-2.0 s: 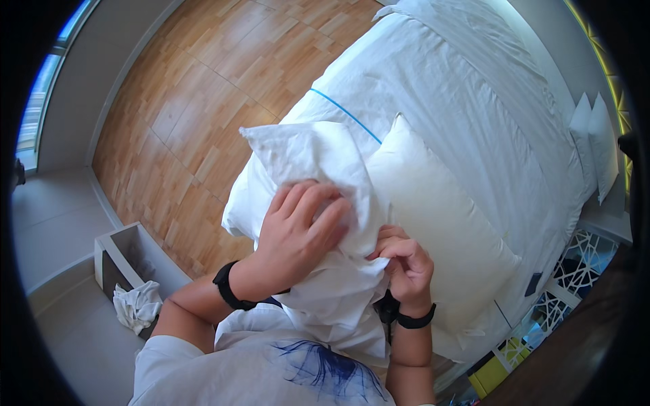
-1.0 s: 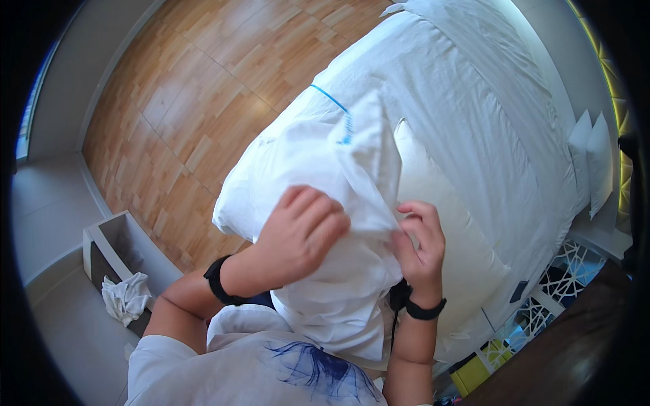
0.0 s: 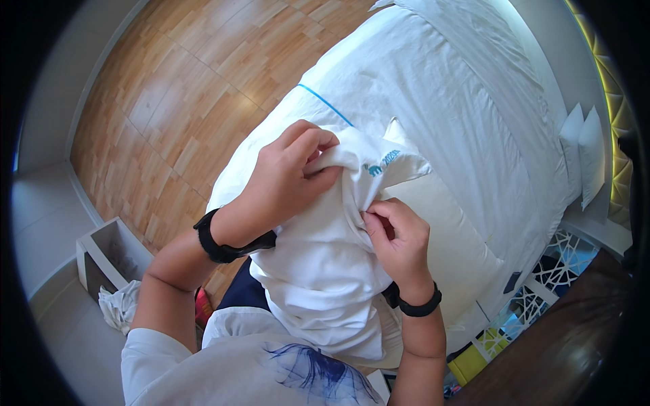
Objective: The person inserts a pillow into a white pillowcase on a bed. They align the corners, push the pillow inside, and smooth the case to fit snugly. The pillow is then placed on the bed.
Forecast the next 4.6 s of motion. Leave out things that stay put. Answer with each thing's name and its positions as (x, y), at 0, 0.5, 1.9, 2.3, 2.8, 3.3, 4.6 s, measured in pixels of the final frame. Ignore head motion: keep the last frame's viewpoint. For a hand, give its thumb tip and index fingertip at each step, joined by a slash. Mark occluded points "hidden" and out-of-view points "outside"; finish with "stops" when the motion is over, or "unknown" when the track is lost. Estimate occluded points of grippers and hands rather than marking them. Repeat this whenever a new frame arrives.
white pillowcase with blue logo: (325, 239) (320, 227) (324, 227) (334, 225) (338, 235) (336, 224) (344, 229)
cream-white pillow: (330, 274) (325, 268) (321, 268) (334, 266) (338, 271) (337, 265) (358, 282)
left hand: (336, 170)/(330, 147) (304, 169)/(300, 163) (370, 159)/(370, 130) (381, 154)/(377, 123) (320, 249)/(307, 221) (297, 303)/(303, 297) (372, 315)/(385, 300)
right hand: (363, 214)/(366, 209) (376, 191)/(375, 179) (357, 271)/(373, 246) (345, 304)/(341, 293) (365, 313)/(360, 304) (366, 299)/(358, 287) (410, 270)/(412, 261)

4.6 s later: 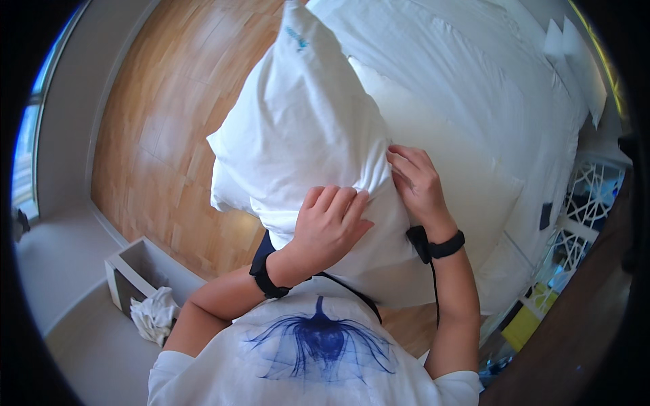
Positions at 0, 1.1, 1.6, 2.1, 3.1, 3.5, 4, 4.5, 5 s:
white pillowcase with blue logo: (303, 132) (322, 148) (318, 146) (312, 148) (366, 70) (299, 67) (287, 66) (325, 110) (321, 106)
cream-white pillow: (335, 188) (354, 202) (351, 193) (340, 194) (377, 163) (347, 145) (320, 140) (337, 158) (336, 155)
left hand: (363, 228)/(365, 197) (337, 241)/(342, 222) (348, 275)/(356, 273) (337, 240)/(312, 209) (344, 202)/(337, 174) (297, 184)/(294, 167) (296, 151)/(289, 142) (296, 210)/(301, 201) (331, 192)/(323, 165)
right hand: (394, 171)/(388, 155) (388, 220)/(389, 217) (420, 229)/(421, 225) (385, 211)/(393, 199) (367, 222)/(379, 231) (307, 194)/(320, 195) (364, 79)/(358, 65) (416, 230)/(413, 225) (391, 136)/(383, 120)

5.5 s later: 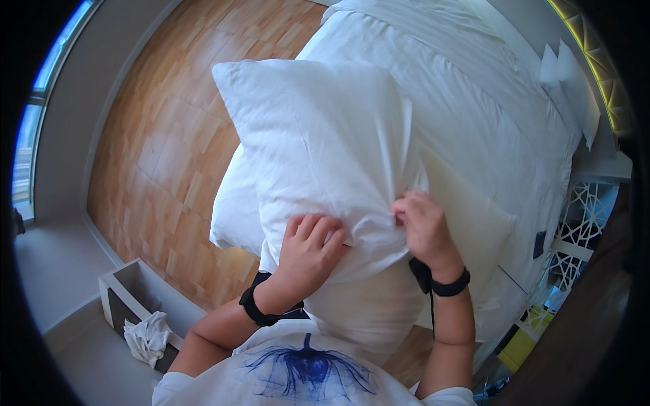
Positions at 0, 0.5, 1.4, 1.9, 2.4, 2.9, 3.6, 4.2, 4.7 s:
white pillowcase with blue logo: (325, 157) (320, 163) (337, 168) (345, 183) (337, 180) (366, 192) (400, 166) (409, 167) (419, 181)
cream-white pillow: (340, 208) (346, 217) (357, 229) (355, 231) (349, 223) (365, 234) (402, 231) (405, 223) (411, 237)
left hand: (342, 245)/(343, 235) (338, 291)/(338, 287) (362, 263)/(366, 258) (330, 322)/(330, 318) (306, 259)/(280, 232) (294, 227)/(301, 212) (369, 269)/(375, 254) (377, 264)/(396, 256) (397, 281)/(406, 278)
right hand: (404, 209)/(401, 209) (413, 199)/(405, 185) (420, 197)/(417, 195) (409, 272)/(411, 274) (409, 214)/(408, 208) (461, 238)/(449, 242) (394, 264)/(399, 260) (436, 221)/(440, 210) (435, 232)/(435, 227)

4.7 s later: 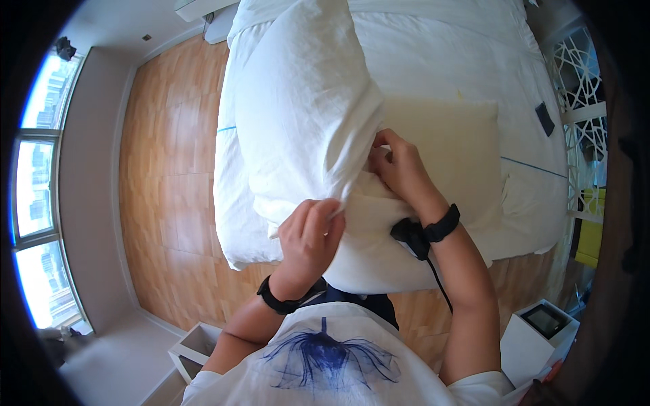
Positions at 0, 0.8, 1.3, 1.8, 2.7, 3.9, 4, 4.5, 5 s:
white pillowcase with blue logo: (305, 117) (319, 119) (305, 124) (299, 160) (308, 141) (316, 131) (318, 129) (315, 126) (316, 117)
cream-white pillow: (335, 167) (347, 169) (335, 178) (320, 189) (329, 178) (333, 162) (333, 157) (332, 154) (339, 154)
left hand: (337, 213)/(334, 204) (360, 212)/(375, 188) (284, 229)/(295, 215) (301, 280)/(309, 274) (292, 250)/(285, 238) (309, 233)/(305, 227) (324, 245)/(320, 239) (324, 222)/(312, 206) (336, 205)/(328, 195)
right hand: (373, 152)/(372, 147) (381, 151)/(380, 147) (417, 192)/(418, 191) (411, 243)/(408, 239) (405, 253)/(394, 214) (354, 223)/(349, 222) (369, 221)/(369, 221) (343, 233)/(319, 199) (383, 188)/(353, 142)

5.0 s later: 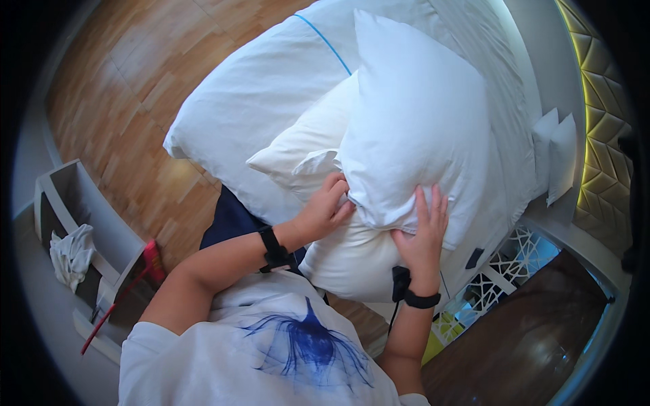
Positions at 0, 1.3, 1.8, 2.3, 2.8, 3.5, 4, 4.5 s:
white pillowcase with blue logo: (414, 137) (431, 150) (419, 143) (437, 135) (418, 93) (397, 82) (406, 100) (413, 112)
cream-white pillow: (396, 178) (420, 192) (411, 189) (422, 191) (401, 169) (389, 156) (390, 160) (383, 171)
left hand: (351, 205)/(353, 191) (364, 266)/(362, 259) (328, 239)/(325, 229) (345, 243)/(346, 236) (260, 128)/(255, 124) (344, 143)/(351, 144) (307, 225)/(302, 225) (312, 161)/(316, 150)
right hand: (394, 229)/(419, 188) (434, 234)/(454, 213) (366, 301)/(371, 263) (391, 276)/(392, 277) (382, 231)/(370, 223) (399, 216)/(387, 206) (417, 217)/(426, 190) (440, 210)/(439, 204)

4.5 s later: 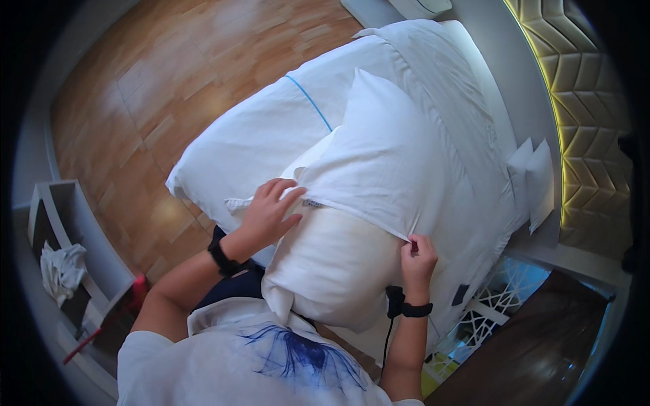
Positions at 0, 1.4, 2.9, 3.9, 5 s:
white pillowcase with blue logo: (381, 162) (447, 177) (395, 234) (386, 258) (394, 254)
cream-white pillow: (357, 213) (408, 223) (376, 248) (371, 269) (376, 268)
left hand: (297, 205)/(301, 196) (335, 250)/(347, 237) (350, 264)/(357, 266) (310, 325)/(352, 316) (416, 247)/(410, 238)
right hand: (411, 245)/(410, 239) (422, 313)/(429, 289) (367, 290)/(374, 287) (345, 317)/(362, 308) (378, 313)/(386, 311)

